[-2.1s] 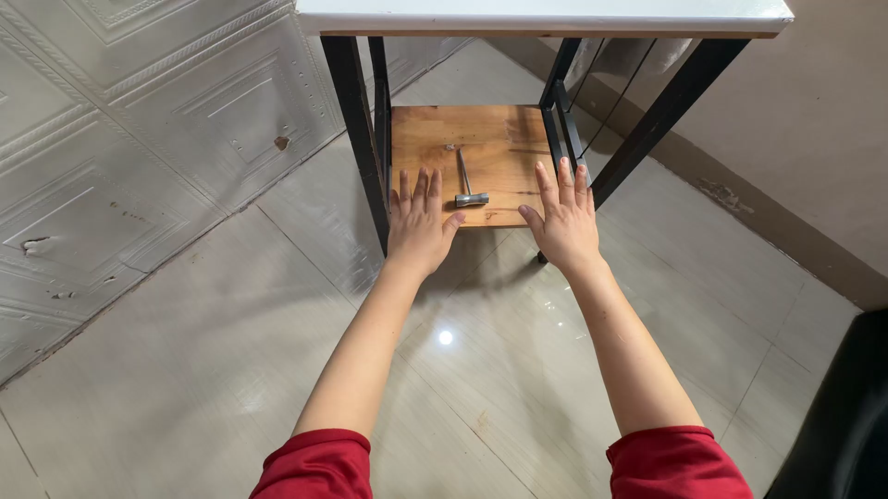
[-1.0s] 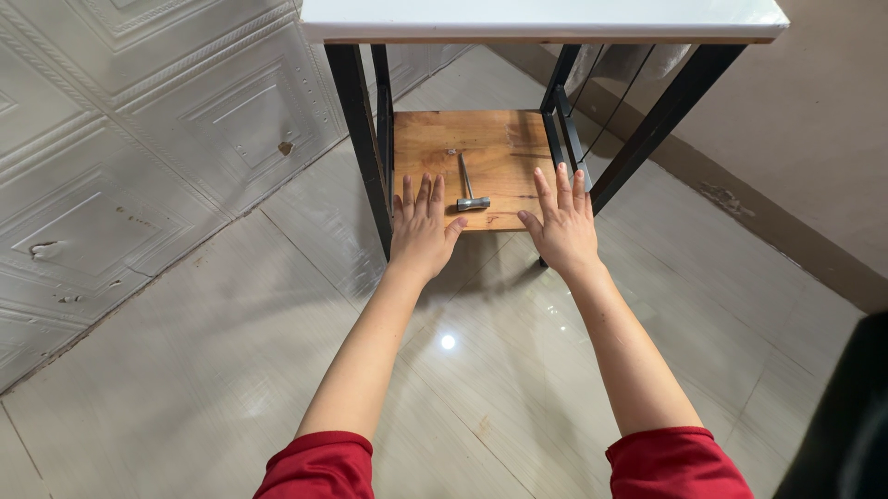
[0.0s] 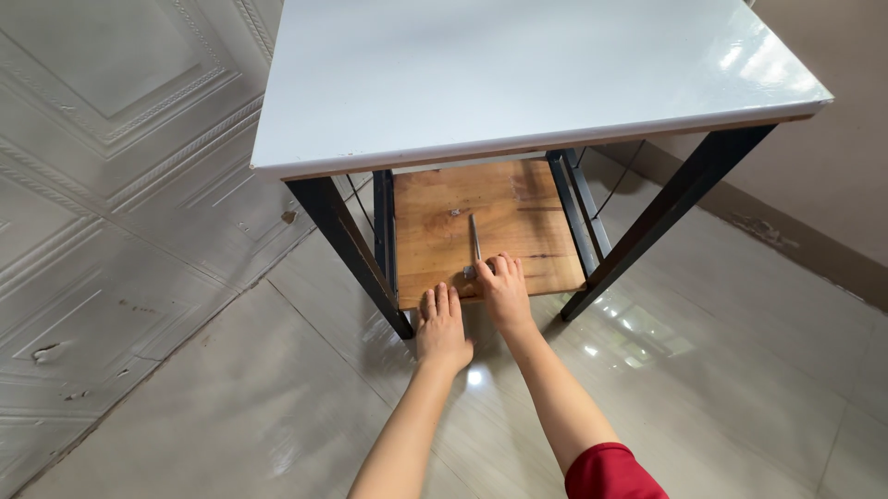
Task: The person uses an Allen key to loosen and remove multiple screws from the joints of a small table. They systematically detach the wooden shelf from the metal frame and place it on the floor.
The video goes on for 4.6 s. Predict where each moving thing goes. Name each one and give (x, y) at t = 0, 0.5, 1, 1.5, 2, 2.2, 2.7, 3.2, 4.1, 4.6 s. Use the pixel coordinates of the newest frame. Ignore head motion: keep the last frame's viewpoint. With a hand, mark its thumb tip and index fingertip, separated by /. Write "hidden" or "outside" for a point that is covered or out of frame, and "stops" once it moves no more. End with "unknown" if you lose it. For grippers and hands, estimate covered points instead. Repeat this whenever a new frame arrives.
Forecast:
metal T-handle wrench: (477, 252) (501, 276) (565, 276) (625, 283) (581, 256) (587, 257) (593, 307) (599, 299) (672, 256) (677, 209)
small white-topped table with black frame and wooden shelf: (497, 155) (497, 155) (497, 155) (491, 136) (521, 142) (532, 148) (547, 161) (545, 152) (490, 165) (467, 164)
left hand: (471, 343)/(448, 287) (451, 328)/(440, 293) (377, 287)/(335, 256) (349, 251)/(345, 240) (518, 286)/(484, 276) (565, 296)/(525, 280) (471, 238)/(470, 235) (386, 95)/(366, 74) (347, 220)/(315, 197) (369, 281)/(331, 264)
right hand: (485, 278)/(478, 260) (499, 307)/(490, 291) (571, 296)/(561, 283) (656, 290)/(646, 281) (533, 298)/(553, 280) (523, 305)/(553, 279) (536, 314)/(564, 288) (541, 312)/(564, 278) (609, 281)/(646, 236) (606, 218)/(638, 214)

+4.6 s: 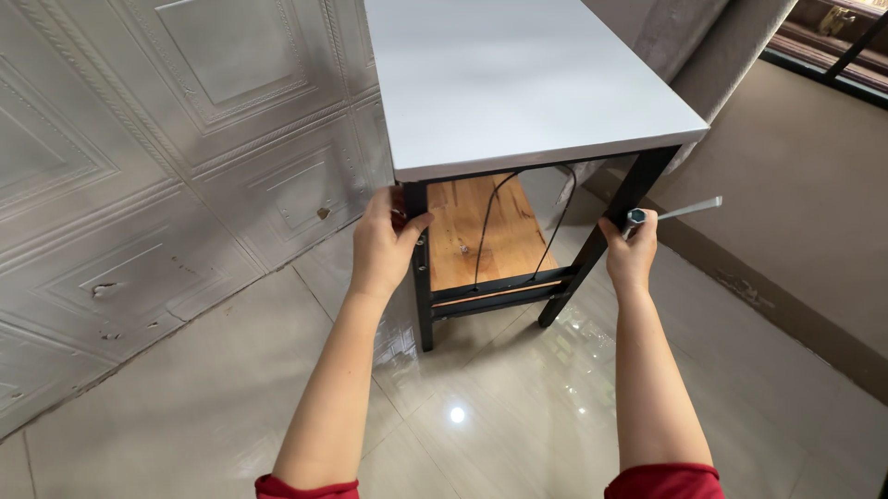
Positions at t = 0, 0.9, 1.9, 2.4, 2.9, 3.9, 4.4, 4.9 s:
metal T-handle wrench: (658, 218) (582, 305) (554, 302) (553, 296) (557, 295) (552, 296) (550, 295) (543, 291)
long metal screw: (422, 240) (422, 240) (422, 240) (422, 240) (503, 248) (522, 243) stops
left hand: (432, 214)/(408, 199) (451, 260)/(441, 224) (498, 277)/(482, 233) stops
right hand: (604, 221)/(628, 220) (577, 315)/(574, 285) (562, 313)/(552, 293) (563, 303)/(553, 288) (569, 303)/(557, 285) (550, 300)/(541, 282) (549, 301)/(541, 287) (558, 316)/(537, 295)

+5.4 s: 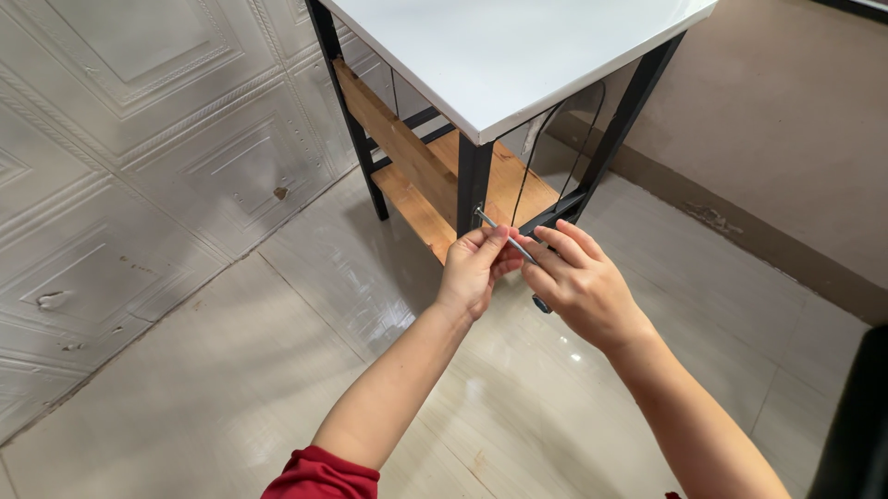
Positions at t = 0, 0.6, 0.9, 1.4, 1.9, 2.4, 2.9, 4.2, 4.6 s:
left hand: (498, 229)/(512, 237) (499, 224)/(510, 235) (500, 225)/(511, 231) (497, 220)/(508, 230) (496, 222)/(507, 228) (498, 221)/(506, 227) (495, 220)/(505, 226) (519, 235)/(520, 238) (518, 233)/(520, 233)
right hand: (535, 269)/(530, 265) (557, 288)/(541, 284) (548, 297)/(548, 274) (600, 276)/(612, 243) (562, 282)/(552, 276) (575, 275)/(531, 339) (539, 307)/(547, 286) (565, 282)/(543, 285) (548, 301)/(575, 269)

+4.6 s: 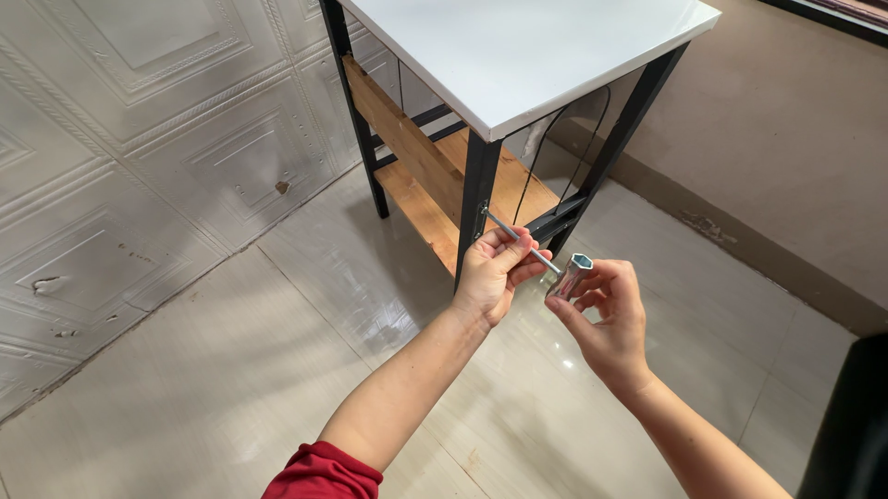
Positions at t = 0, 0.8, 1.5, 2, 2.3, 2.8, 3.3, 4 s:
right hand: (552, 303)/(580, 271) (567, 298)/(578, 266) (563, 302)/(576, 279) (578, 290)/(555, 290) (555, 303)/(581, 264) (615, 272)/(607, 253) (560, 304)/(566, 271) (570, 297)/(557, 270)

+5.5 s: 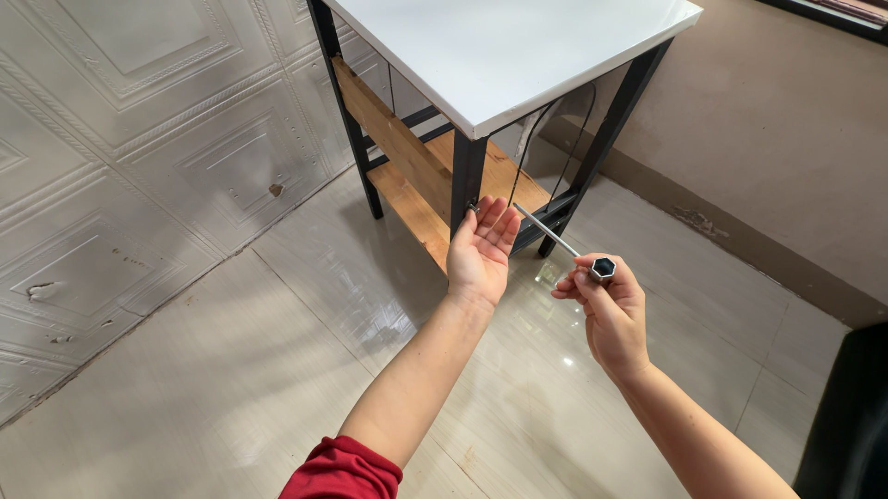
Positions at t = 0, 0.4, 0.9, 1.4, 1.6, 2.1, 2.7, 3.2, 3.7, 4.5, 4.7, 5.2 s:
metal T-handle wrench: (572, 249) (574, 250) (572, 249) (567, 250) (571, 249) (575, 247) (591, 274) (591, 286) (581, 296) (515, 303) (511, 294) (503, 292)
long metal screw: (476, 207) (476, 207) (474, 206) (474, 203) (476, 207) (496, 219) (515, 305) (547, 300) (531, 292) stops
left hand: (469, 214)/(488, 206) (472, 210)/(488, 204) (472, 209)/(487, 208) (469, 206)/(483, 207) (474, 214)/(487, 208) (495, 229)/(510, 230) (499, 320)/(501, 322) (518, 323)/(516, 321) (510, 346)/(503, 334) (477, 282)/(486, 267) (483, 272)/(489, 257) (475, 266)/(477, 256)
right hand: (585, 274)/(579, 264) (587, 273)/(581, 265) (585, 273)/(579, 263) (582, 273)/(576, 263) (584, 272)/(578, 261) (588, 267)/(583, 258) (601, 279)/(599, 277) (601, 292)/(597, 291) (589, 308)/(594, 309) (528, 315)/(524, 307) (524, 305)/(523, 301) (517, 300)/(516, 296)

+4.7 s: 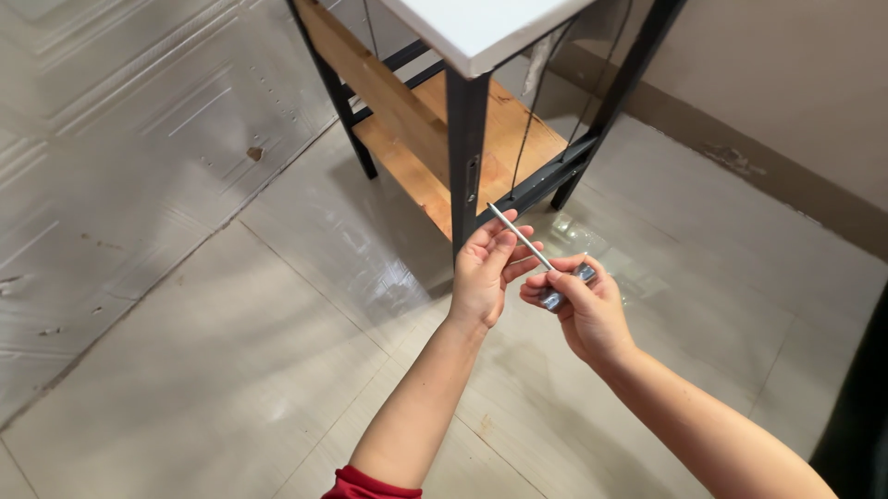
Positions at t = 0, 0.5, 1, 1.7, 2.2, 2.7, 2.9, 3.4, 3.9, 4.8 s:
metal T-handle wrench: (541, 258) (532, 256) (532, 257) (528, 260) (523, 257) (526, 259) (517, 253) (528, 262) stops
left hand: (508, 234)/(513, 216) (498, 228)/(499, 215) (497, 228)/(497, 216) (492, 225)/(496, 217) stops
right hand: (557, 270)/(555, 265) (549, 264)/(547, 261) (549, 264)/(544, 258) (556, 265)/(525, 252) (528, 277)/(520, 271) (520, 274)/(513, 275) (539, 285)/(515, 275) (584, 281)/(574, 253) (533, 283)/(523, 286) (531, 295)/(535, 282)

